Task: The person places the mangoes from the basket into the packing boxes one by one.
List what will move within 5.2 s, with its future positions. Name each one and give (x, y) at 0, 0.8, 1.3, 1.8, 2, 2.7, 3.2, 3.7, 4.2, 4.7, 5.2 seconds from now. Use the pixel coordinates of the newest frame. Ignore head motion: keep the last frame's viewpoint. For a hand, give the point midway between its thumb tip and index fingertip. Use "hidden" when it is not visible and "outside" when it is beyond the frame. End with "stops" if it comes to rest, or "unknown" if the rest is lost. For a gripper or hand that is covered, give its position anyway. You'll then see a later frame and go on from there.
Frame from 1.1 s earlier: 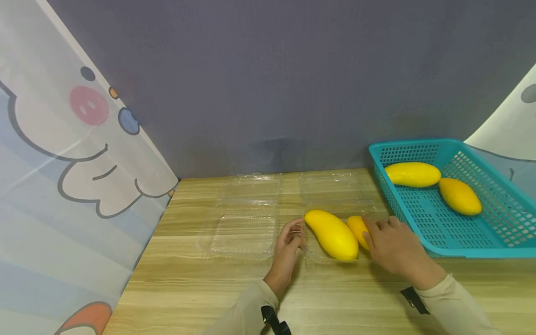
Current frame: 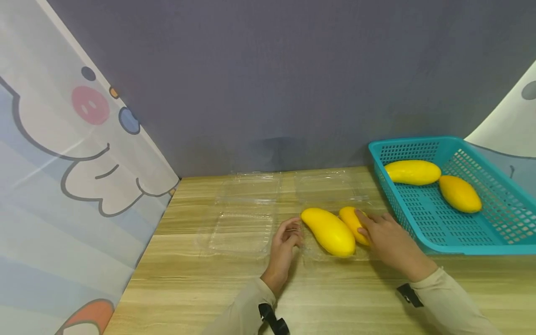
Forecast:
large yellow mango: (329, 233) (321, 237) (321, 237) (321, 237) (321, 237) (320, 248) stops
small orange-yellow mango: (357, 227) (349, 231) (349, 230) (350, 230) (350, 230) (352, 241) stops
clear plastic clamshell box: (338, 230) (329, 233) (330, 233) (330, 233) (330, 234) (334, 244) stops
left hand: (300, 231) (291, 230) (291, 229) (290, 223) (289, 223) (288, 223) (287, 224) (285, 220) stops
right hand: (360, 224) (358, 229) (362, 221) (366, 214) (365, 214) (368, 214) (370, 214) (371, 209) (372, 206) (373, 205) (371, 201)

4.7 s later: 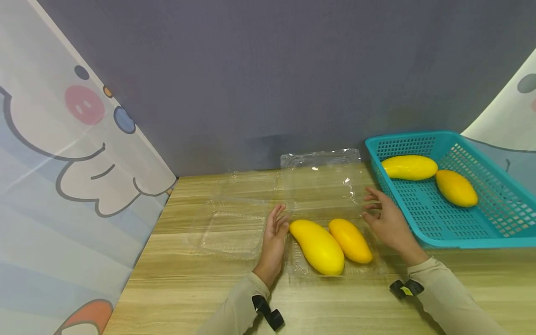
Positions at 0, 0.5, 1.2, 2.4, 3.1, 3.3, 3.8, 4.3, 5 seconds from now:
large yellow mango: (318, 248) (318, 248) (318, 248) (318, 248) (317, 244) (316, 241) (314, 229) (314, 221) (313, 215)
small orange-yellow mango: (351, 241) (351, 241) (351, 241) (351, 241) (350, 239) (349, 235) (345, 224) (344, 216) (342, 211)
clear plastic clamshell box: (333, 244) (334, 244) (334, 244) (334, 242) (332, 237) (330, 234) (327, 223) (326, 215) (325, 211)
right hand: (369, 201) (368, 197) (374, 188) (385, 217) (385, 241) (380, 241) (374, 237) (370, 233) (367, 233)

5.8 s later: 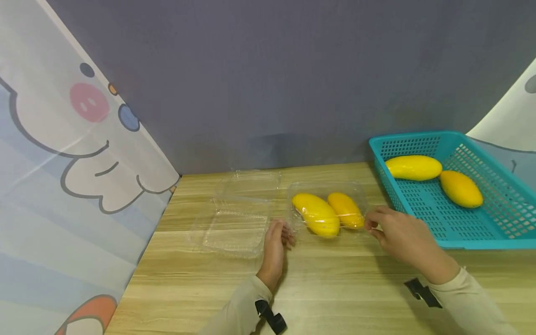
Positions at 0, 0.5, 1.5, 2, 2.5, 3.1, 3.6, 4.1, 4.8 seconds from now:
left hand: (287, 227) (293, 234) stops
right hand: (372, 235) (373, 236) (379, 225) (379, 222) (376, 234) stops

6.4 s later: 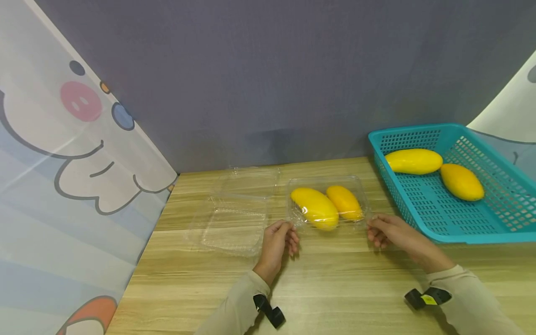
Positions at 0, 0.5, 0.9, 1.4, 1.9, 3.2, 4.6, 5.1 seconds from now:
right hand: (371, 230) (371, 229) (371, 231) (371, 231) (372, 230) (367, 211) (333, 226) (332, 222)

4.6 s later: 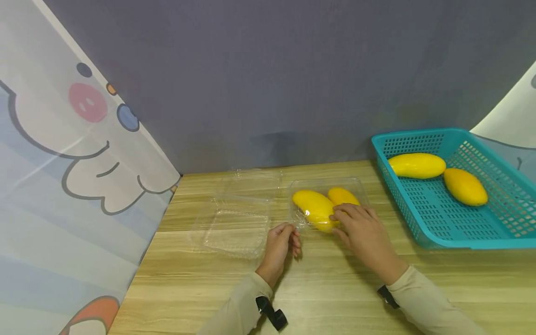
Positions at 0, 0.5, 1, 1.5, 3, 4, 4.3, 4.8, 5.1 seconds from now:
large yellow mango: (317, 210) (317, 208) (318, 206) (318, 206) (319, 195) (323, 183) (324, 179) stops
small orange-yellow mango: (346, 202) (346, 200) (347, 199) (347, 199) (346, 188) (347, 175) (349, 173) stops
clear plastic clamshell box: (329, 207) (330, 203) (331, 203) (330, 203) (331, 190) (334, 179) (335, 176) (336, 172) (337, 171)
clear plastic clamshell box: (238, 231) (238, 231) (221, 231) (217, 247) (235, 244) (253, 242) (262, 242) (273, 240) (278, 241)
left hand: (297, 235) (300, 240) (265, 228) (200, 215) (183, 241) (205, 240) (215, 240) (228, 239) (233, 239)
right hand: (336, 229) (335, 225) (335, 224) (335, 223) (337, 210) (341, 194) (342, 190) (342, 186) (342, 185)

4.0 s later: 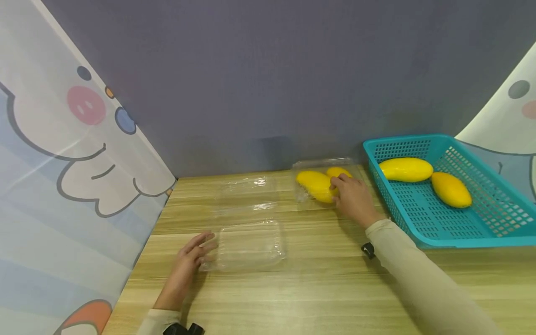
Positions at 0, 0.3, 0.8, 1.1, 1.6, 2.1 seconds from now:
clear plastic clamshell box: (249, 245) (258, 245) (269, 243) (274, 243) stops
left hand: (202, 243) (212, 243) (225, 241) (230, 241) (235, 243) (234, 238)
right hand: (334, 197) (335, 193) (335, 189) (336, 188) (337, 186) (363, 167)

